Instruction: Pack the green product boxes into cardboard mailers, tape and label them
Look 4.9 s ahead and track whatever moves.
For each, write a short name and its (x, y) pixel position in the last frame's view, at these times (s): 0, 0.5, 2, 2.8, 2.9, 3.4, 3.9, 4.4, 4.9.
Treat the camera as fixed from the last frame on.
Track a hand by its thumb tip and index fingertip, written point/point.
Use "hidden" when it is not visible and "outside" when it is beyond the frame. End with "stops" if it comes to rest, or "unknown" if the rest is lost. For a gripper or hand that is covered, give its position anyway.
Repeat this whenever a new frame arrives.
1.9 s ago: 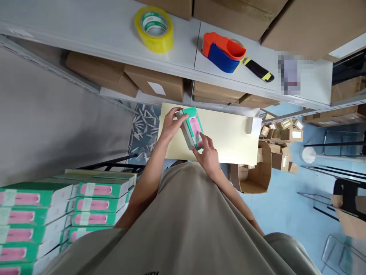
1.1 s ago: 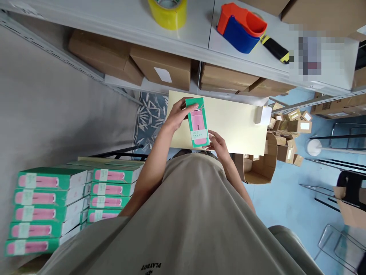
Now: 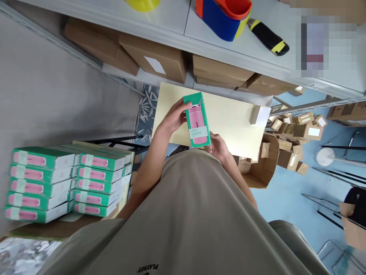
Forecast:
green product box: (197, 120) (198, 114) (193, 135) (199, 127) (199, 126) (173, 117) (170, 111) (168, 105) (168, 105)
left hand: (193, 103)/(195, 101) (199, 102)/(194, 93) (196, 129)/(198, 120) (195, 123)/(195, 120) (193, 123)/(193, 120) (167, 130)/(166, 124) unknown
right hand: (208, 133)/(204, 134) (196, 133)/(200, 119) (197, 144)/(202, 122) (200, 122)/(196, 132) (200, 123)/(196, 132) (175, 110)/(183, 108) unknown

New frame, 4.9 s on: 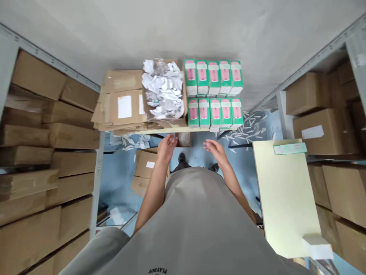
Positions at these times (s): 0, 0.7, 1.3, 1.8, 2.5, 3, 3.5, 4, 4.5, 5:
brown cardboard mailer: (123, 99) (123, 99) (114, 94) (140, 81) (184, 100) (154, 86) (141, 71) (217, 37) (287, 119) (302, 175)
flattened mailer with old tape: hidden hidden hidden (88, 76) (147, 122) (121, 118) (120, 103) (117, 95) (117, 95) hidden
left hand: (170, 134)/(169, 136) (123, 121)/(120, 124) (105, 112)/(100, 114) (112, 106)/(107, 106) (187, 121)/(183, 120) (138, 116)/(133, 110) (92, 112)/(96, 116) unknown
right hand: (205, 143)/(205, 142) (147, 137)/(154, 137) (145, 141)/(152, 140) (189, 140)/(193, 137) (205, 117)/(204, 127) (169, 103)/(177, 104) (143, 81)/(156, 85) (208, 108)/(216, 107) (258, 158)/(261, 157) (320, 211)/(328, 214)

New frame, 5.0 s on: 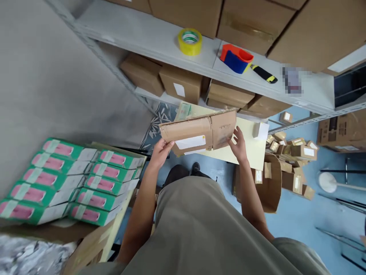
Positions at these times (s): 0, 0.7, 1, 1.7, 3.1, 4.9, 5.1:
brown cardboard mailer: (199, 131) (217, 130) (216, 129) (217, 127) (217, 132) stops
orange and blue tape dispenser: (236, 58) (236, 58) (236, 58) (236, 58) (236, 58) (229, 122) (228, 125)
left hand: (174, 141)/(173, 136) (198, 129)/(204, 119) (197, 128)/(204, 124) (208, 130)/(199, 117) (206, 124)/(205, 126) (225, 112)/(223, 112) (228, 111)/(224, 115)
right hand: (226, 137)/(233, 128) (228, 137)/(227, 135) (231, 135)/(230, 132) (232, 126)/(234, 121) (233, 128)/(228, 133) (226, 127)/(223, 129) (226, 133)/(228, 136)

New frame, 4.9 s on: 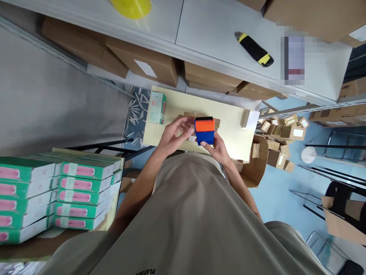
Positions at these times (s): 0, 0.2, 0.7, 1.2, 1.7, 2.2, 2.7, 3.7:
brown cardboard mailer: (192, 126) (192, 126) (192, 126) (192, 126) (192, 126) (194, 123) (211, 127) (220, 128)
orange and blue tape dispenser: (205, 131) (202, 139) (201, 145) (209, 133) (205, 128) (205, 127) (208, 128) (233, 131)
left hand: (195, 129)/(196, 121) (198, 127)/(198, 125) (192, 133)/(190, 134) (178, 120)/(176, 123) (181, 118)/(179, 121) (190, 120)/(192, 113) (196, 126)/(195, 116) (197, 125)/(195, 115)
right hand: (200, 142)/(200, 137) (200, 149)/(205, 146) (199, 149)/(210, 151) (205, 136)/(217, 139) (201, 130)/(208, 130) (200, 130)/(207, 129) (202, 131)/(206, 127) (226, 131)/(228, 132)

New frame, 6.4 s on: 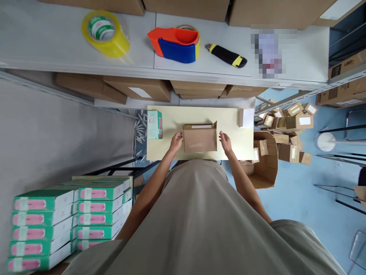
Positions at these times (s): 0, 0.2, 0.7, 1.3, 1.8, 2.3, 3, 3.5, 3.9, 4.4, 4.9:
brown cardboard mailer: (200, 137) (202, 135) (205, 141) (205, 150) (155, 193) outside (74, 256) (67, 257) (62, 265) (64, 263) (59, 262)
crumpled white paper ball: hidden hidden hidden hidden hidden hidden outside outside (63, 272) stops
left hand: (184, 138)/(184, 133) (184, 128)/(181, 126) (185, 144)/(188, 139) (193, 157)/(189, 145) (147, 203)/(137, 193) outside outside outside outside outside outside
right hand: (221, 130)/(216, 135) (220, 129)/(217, 129) (222, 143)/(222, 141) (218, 145)/(221, 140) (167, 182)/(172, 167) (88, 244)/(91, 221) (70, 240)/(77, 215) (63, 239)/(70, 216) (61, 243)/(67, 221) stops

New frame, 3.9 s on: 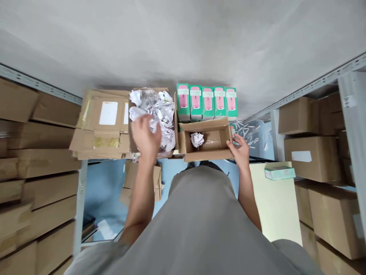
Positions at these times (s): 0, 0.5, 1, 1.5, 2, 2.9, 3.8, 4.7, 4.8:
green product box: (280, 173) (280, 173) (280, 173) (280, 173) (280, 173) (280, 173) (288, 171) (283, 217) (280, 212)
brown cardboard mailer: (206, 140) (206, 141) (213, 141) (211, 144) (238, 177) (278, 210) (290, 221) stops
crumpled white paper ball: (197, 140) (197, 140) (197, 140) (197, 140) (228, 165) (271, 198) (272, 197) hidden hidden
crumpled white paper wad: (138, 114) (139, 114) (211, 142) (230, 147) (251, 189) (288, 227) (293, 231) hidden hidden
left hand: (159, 123)/(156, 117) (147, 117)/(133, 106) (200, 134)/(199, 128) (231, 148)/(232, 140) (227, 167)/(230, 157) unknown
right hand: (227, 141)/(231, 134) (228, 141)/(232, 134) (230, 142)/(234, 136) (230, 148)/(233, 141) (252, 194)/(253, 188) (285, 230)/(278, 223) (310, 258)/(301, 249) (283, 235)/(296, 228) (279, 230)/(290, 223)

